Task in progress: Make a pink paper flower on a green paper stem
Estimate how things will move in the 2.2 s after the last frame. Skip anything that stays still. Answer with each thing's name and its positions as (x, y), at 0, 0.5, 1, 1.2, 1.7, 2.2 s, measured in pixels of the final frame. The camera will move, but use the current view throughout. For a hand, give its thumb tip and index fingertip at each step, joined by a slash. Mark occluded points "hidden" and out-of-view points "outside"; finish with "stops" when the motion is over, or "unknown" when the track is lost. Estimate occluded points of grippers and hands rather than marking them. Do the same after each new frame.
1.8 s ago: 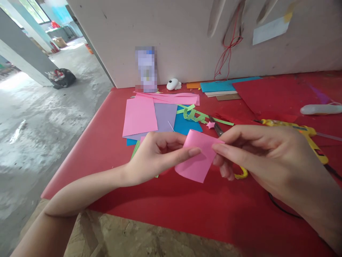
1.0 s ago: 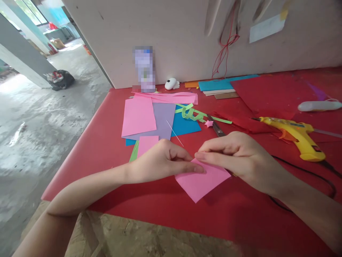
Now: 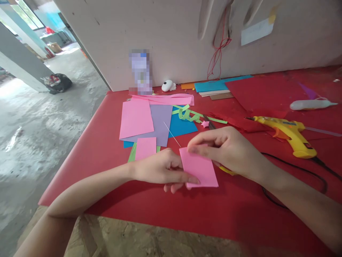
folded pink paper: (199, 168) (183, 137) (181, 141) (178, 137) (190, 134) (195, 135)
left hand: (200, 181)/(184, 190) (195, 162)/(189, 168) (200, 165)/(190, 174) (196, 151)/(189, 169) (185, 138)/(179, 162) (182, 137)/(182, 158)
right hand: (182, 146)/(189, 156) (185, 145)/(205, 154) (182, 150)/(197, 159) (183, 147)/(194, 152) (192, 144)/(209, 147) (196, 141)/(209, 145)

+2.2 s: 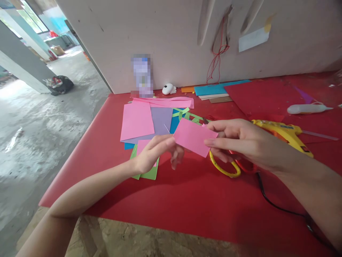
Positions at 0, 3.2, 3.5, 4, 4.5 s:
folded pink paper: (194, 137) (171, 104) (171, 103) (170, 101) (166, 97)
scissors with yellow and red handles: (227, 161) (221, 159) (220, 158) (221, 160) (222, 162)
left hand: (182, 139)/(182, 160) (185, 107)/(201, 130) (186, 105)/(204, 127) (186, 100)/(204, 131) (185, 100)/(196, 140)
right hand: (196, 144)/(208, 148) (203, 155)/(201, 168) (202, 154)/(201, 165) (205, 155)/(203, 167) (208, 158)/(201, 163)

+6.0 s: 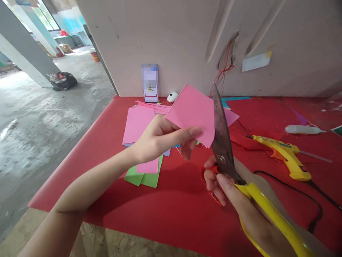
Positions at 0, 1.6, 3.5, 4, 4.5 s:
folded pink paper: (193, 114) (191, 121) (192, 126) (188, 124) (188, 128)
scissors with yellow and red handles: (231, 173) (226, 172) (228, 171) (226, 171) (225, 170)
left hand: (205, 130)/(189, 153) (199, 131)/(169, 146) (191, 127)/(168, 143) (190, 120)/(168, 139) (187, 129)/(161, 138)

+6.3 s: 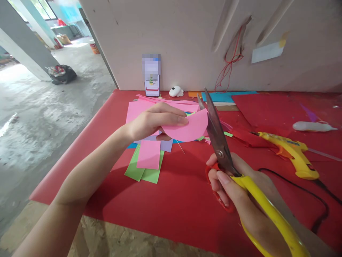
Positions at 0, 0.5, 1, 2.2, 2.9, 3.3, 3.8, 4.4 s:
folded pink paper: (189, 126) (188, 130) (185, 122) (207, 125) (235, 142) (233, 144) (228, 162) (205, 125)
scissors with yellow and red handles: (229, 168) (228, 169) (227, 168) (254, 156) (290, 147) (300, 140) (278, 146) (279, 133)
left hand: (187, 122)/(161, 130) (186, 127)/(164, 132) (189, 113)/(157, 123) (206, 125)/(180, 140) (231, 153)/(234, 143) (229, 153)/(228, 135) (241, 178)/(220, 181) (225, 130)/(209, 158)
right hand: (213, 166)/(206, 168) (217, 167)/(207, 169) (215, 168)/(207, 171) (228, 152)/(220, 161) (242, 141)/(250, 155) (251, 146)/(253, 142) (242, 146)/(237, 153) (235, 144)/(239, 133)

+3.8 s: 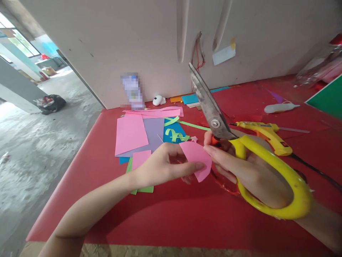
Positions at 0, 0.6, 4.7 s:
folded pink paper: (198, 158) (169, 132) (155, 119)
scissors with yellow and red handles: (227, 137) (225, 127) (207, 166)
left hand: (209, 170)/(196, 176) (182, 134)/(179, 159) (168, 119)/(172, 139)
right hand: (202, 143)/(203, 149) (197, 143)/(202, 132) (190, 162)/(185, 169)

